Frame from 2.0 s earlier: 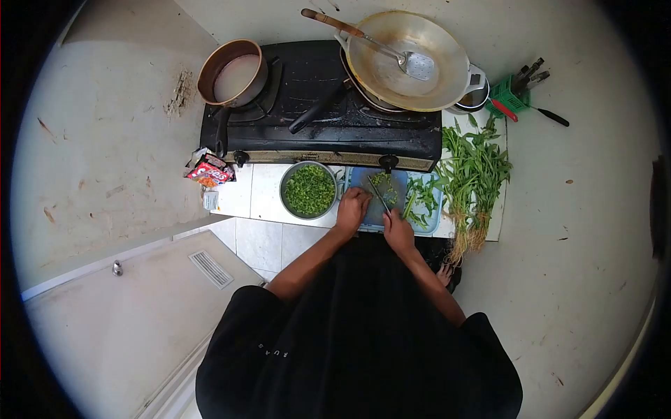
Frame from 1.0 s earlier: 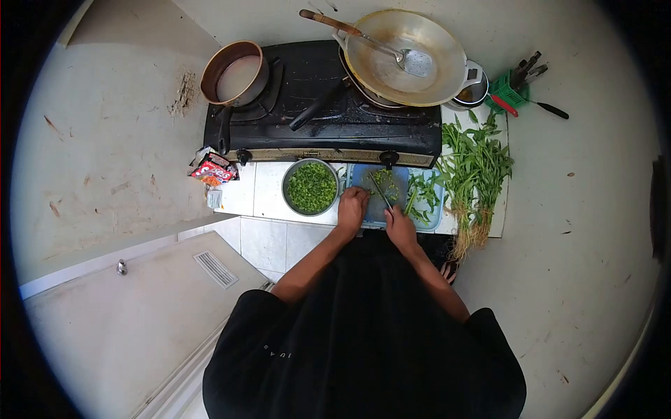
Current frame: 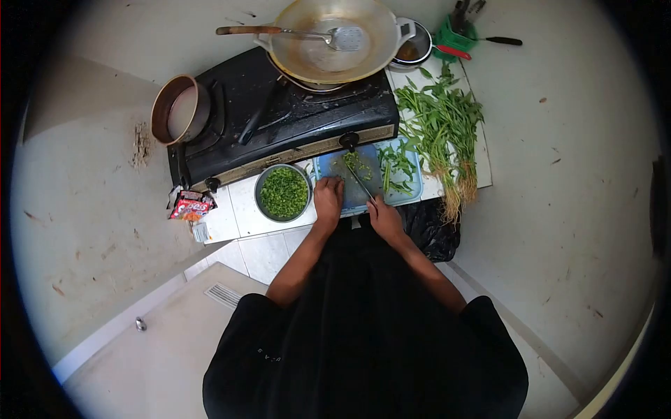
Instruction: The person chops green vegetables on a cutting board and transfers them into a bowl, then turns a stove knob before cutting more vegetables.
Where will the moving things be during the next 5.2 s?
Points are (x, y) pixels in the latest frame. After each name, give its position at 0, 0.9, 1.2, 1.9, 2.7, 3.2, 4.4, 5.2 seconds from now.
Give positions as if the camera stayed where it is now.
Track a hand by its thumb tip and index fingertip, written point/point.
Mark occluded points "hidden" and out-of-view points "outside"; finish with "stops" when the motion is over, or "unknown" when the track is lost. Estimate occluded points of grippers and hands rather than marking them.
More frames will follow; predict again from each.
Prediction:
short green vegetable stems: (344, 180) (359, 179) (359, 179) (358, 180) stops
left hand: (341, 180)/(339, 178) (359, 181)/(359, 178) (358, 181)/(358, 178) (356, 181)/(358, 178) (354, 182)/(356, 179) (353, 183)/(356, 180) stops
right hand: (370, 201)/(376, 201) (372, 214)/(377, 215) (372, 213)/(378, 211) (369, 202)/(375, 203) (365, 200)/(371, 202) (368, 212)/(374, 212) (363, 198)/(370, 198) (359, 194)/(367, 195)

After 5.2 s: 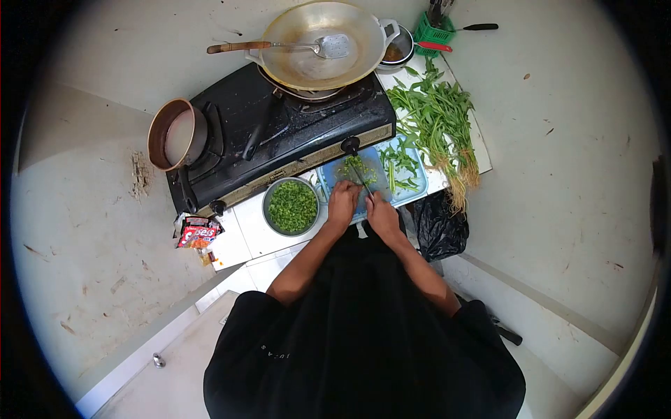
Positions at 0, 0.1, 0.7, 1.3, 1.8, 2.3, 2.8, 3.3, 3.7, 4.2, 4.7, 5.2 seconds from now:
kitchen knife: (365, 186) (368, 188) (374, 206) (374, 197) (373, 205) (370, 202) (365, 188) (369, 203) (367, 195) (369, 203) stops
right hand: (368, 197)/(374, 197) (371, 201)/(377, 201) (377, 217)/(382, 216) (378, 213)/(383, 211) (376, 217)/(382, 215) (374, 217)/(379, 214) (368, 202)/(375, 202) (373, 218)/(379, 216) (371, 210)/(377, 209) (374, 218)/(380, 214) stops

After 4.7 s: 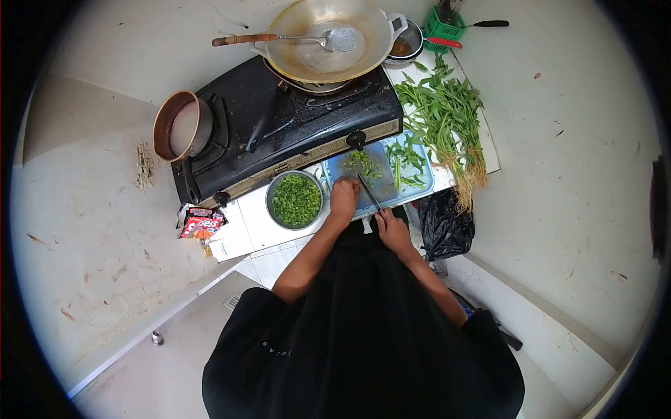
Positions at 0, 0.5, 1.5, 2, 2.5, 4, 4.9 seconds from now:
kitchen knife: (372, 198) (373, 200) (377, 185) (382, 191) (398, 172) (433, 189) (446, 193)
left hand: (356, 183)/(356, 181) (356, 185)/(357, 183) (347, 177)/(349, 172) (348, 175)/(350, 169) (361, 165)/(361, 161) (381, 152)/(384, 158) (400, 170)/(400, 167)
right hand: (378, 212)/(383, 211) (376, 213)/(384, 212) (378, 198)/(382, 200) (393, 195)/(396, 193) (409, 183)/(413, 184) (436, 201)/(438, 202) (451, 207)/(452, 208)

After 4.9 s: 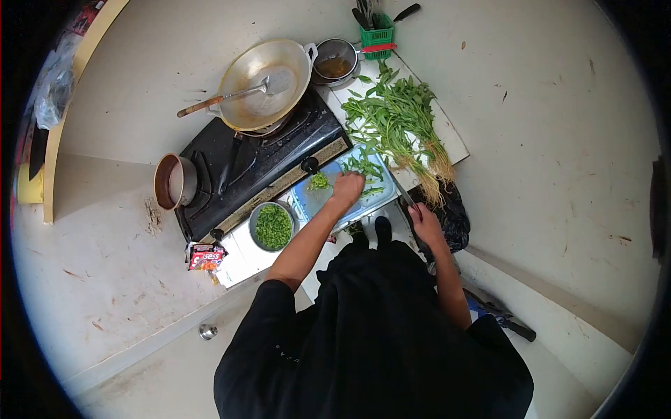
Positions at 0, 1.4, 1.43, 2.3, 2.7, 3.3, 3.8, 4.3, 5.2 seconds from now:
kitchen knife: (404, 194) (381, 199) (378, 200) (361, 201) (359, 200) (371, 201) (365, 200) stops
bunch of green vegetable stalks: (362, 182) (325, 201) (324, 202) (324, 201) (324, 203) (326, 208) (324, 206) (329, 204) (343, 199)
left hand: (358, 182)/(358, 179) (321, 206)/(320, 203) (322, 207)/(321, 203) (318, 203)/(317, 198) (323, 208)/(319, 206) (314, 201)/(313, 198) (315, 199)/(312, 196) (323, 196)/(322, 197) (335, 191)/(339, 193)
right hand: (410, 206)/(415, 207) (392, 209)/(396, 207) (388, 210)/(393, 207) (372, 212)/(377, 209) (372, 211)/(376, 208) (379, 212)/(384, 210) (376, 211)/(380, 209) (379, 215)/(383, 214) (374, 215)/(379, 215)

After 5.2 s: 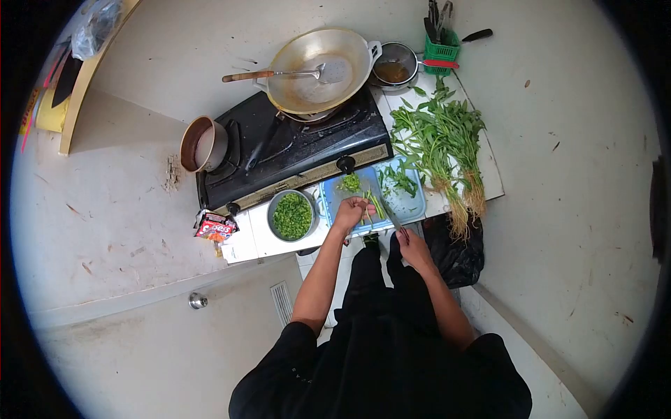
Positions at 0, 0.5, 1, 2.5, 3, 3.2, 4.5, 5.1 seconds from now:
kitchen knife: (392, 217) (397, 214) (395, 214) (372, 217) (373, 216) (368, 208) (367, 214) (361, 208)
bunch of green vegetable stalks: (371, 206) (354, 211) stops
left hand: (365, 197)/(368, 199) (348, 201)/(352, 201) (344, 195)/(342, 195) (357, 205)/(355, 205) stops
right hand: (398, 231)/(403, 232) (402, 228)/(407, 228) (399, 227)/(404, 226) (380, 233)/(385, 229) (383, 229)/(388, 225) (378, 223)/(383, 221) (377, 230)/(382, 227) (368, 221)/(373, 219)

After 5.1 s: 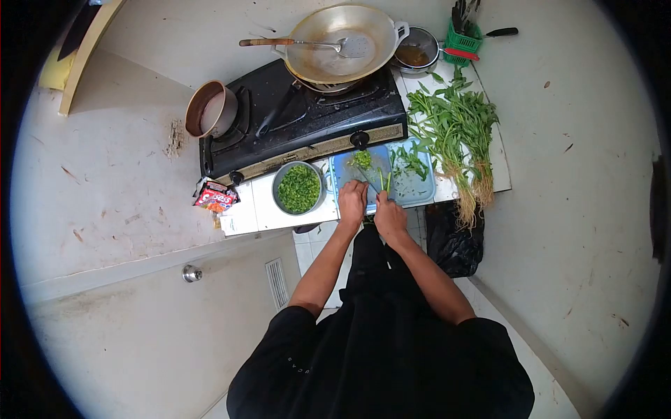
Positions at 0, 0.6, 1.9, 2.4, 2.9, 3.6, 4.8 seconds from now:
right hand: (377, 200)/(383, 199) (382, 210)/(388, 208) (382, 209)/(387, 207) (378, 205)/(384, 205) (383, 213)/(389, 209) (377, 204)/(383, 202) (378, 204)/(382, 201)

